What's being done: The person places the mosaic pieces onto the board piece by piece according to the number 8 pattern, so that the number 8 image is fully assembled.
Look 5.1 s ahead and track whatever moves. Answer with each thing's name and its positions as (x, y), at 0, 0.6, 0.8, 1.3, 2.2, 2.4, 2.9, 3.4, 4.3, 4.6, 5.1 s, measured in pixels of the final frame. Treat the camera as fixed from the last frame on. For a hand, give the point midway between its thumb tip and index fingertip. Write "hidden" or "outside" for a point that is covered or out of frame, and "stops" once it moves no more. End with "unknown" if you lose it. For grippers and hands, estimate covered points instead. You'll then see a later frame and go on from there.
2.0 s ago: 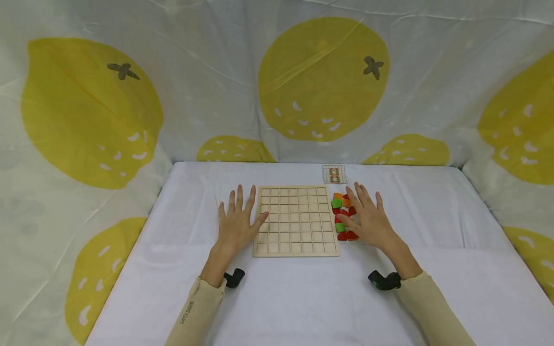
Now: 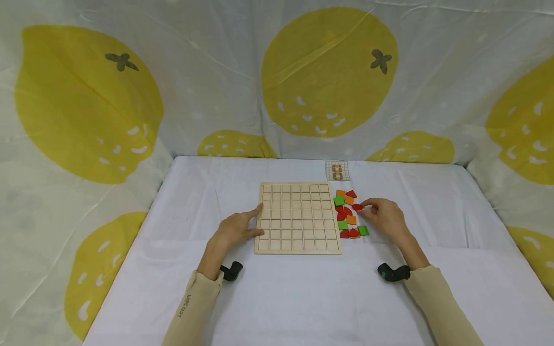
red quarter-circle mosaic piece: (357, 207) (357, 208) (358, 209) (357, 209) (321, 201) (315, 200) (308, 196) stops
right hand: (355, 211) (355, 211) (355, 212) (355, 212) (316, 203) (310, 201) (304, 197) (302, 196) (318, 196) (337, 199) (341, 202)

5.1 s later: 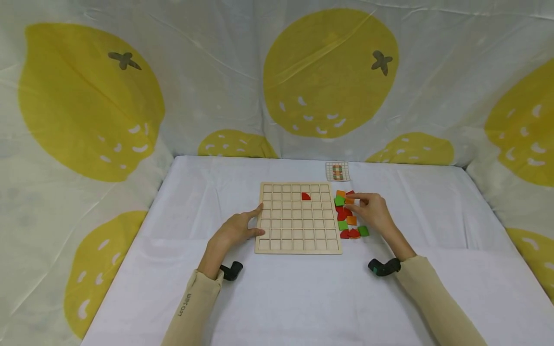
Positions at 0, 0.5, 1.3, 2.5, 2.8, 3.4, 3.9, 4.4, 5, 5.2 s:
green square mosaic piece: (339, 201) (339, 201) (340, 201) (309, 205) stops
right hand: (341, 202) (335, 201) (337, 202) (305, 205) (305, 205) (303, 205) (303, 205) (318, 203) (345, 211) (345, 211)

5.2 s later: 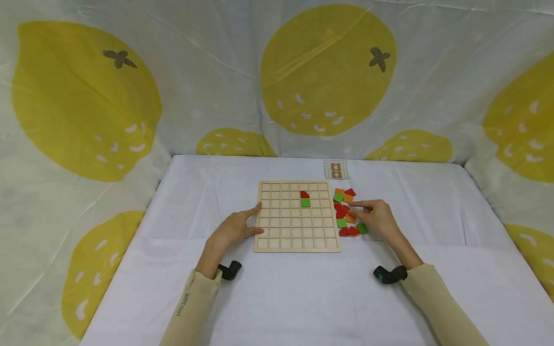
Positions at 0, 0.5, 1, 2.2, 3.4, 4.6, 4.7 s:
red quarter-circle mosaic piece: (345, 210) (345, 208) (350, 210) (347, 211) (309, 211) stops
right hand: (343, 209) (341, 209) (347, 208) (345, 213) (305, 214) stops

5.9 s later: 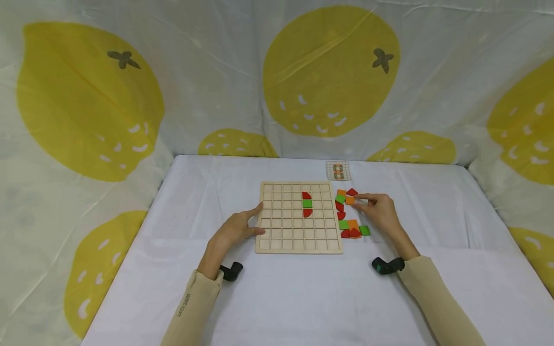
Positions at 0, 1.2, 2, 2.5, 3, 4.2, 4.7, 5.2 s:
orange square mosaic piece: (350, 200) (349, 201) (306, 209) (300, 212) stops
right hand: (349, 202) (348, 203) (304, 210) (298, 213) (296, 213) (335, 207) (343, 197) (339, 192)

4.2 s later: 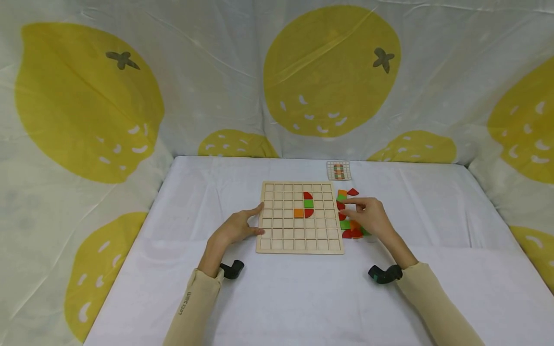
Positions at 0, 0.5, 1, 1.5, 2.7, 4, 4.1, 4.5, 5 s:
orange square mosaic piece: (342, 193) (342, 193) (341, 192) (340, 192) (343, 191) (333, 187) (329, 188) (311, 193) (302, 194)
right hand: (336, 208) (344, 197) (340, 192) (341, 191) (341, 191) (332, 187) (328, 188) (308, 193) (299, 194)

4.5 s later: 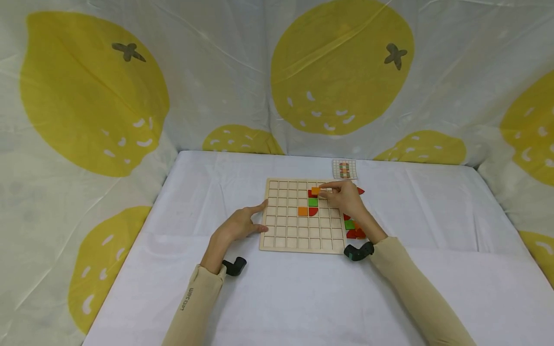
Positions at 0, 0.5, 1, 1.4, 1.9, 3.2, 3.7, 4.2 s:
orange square mosaic piece: (316, 191) (307, 193) stops
right hand: (313, 191) (304, 192) (303, 191) (301, 192) (301, 192) (354, 190) (353, 195) (355, 199)

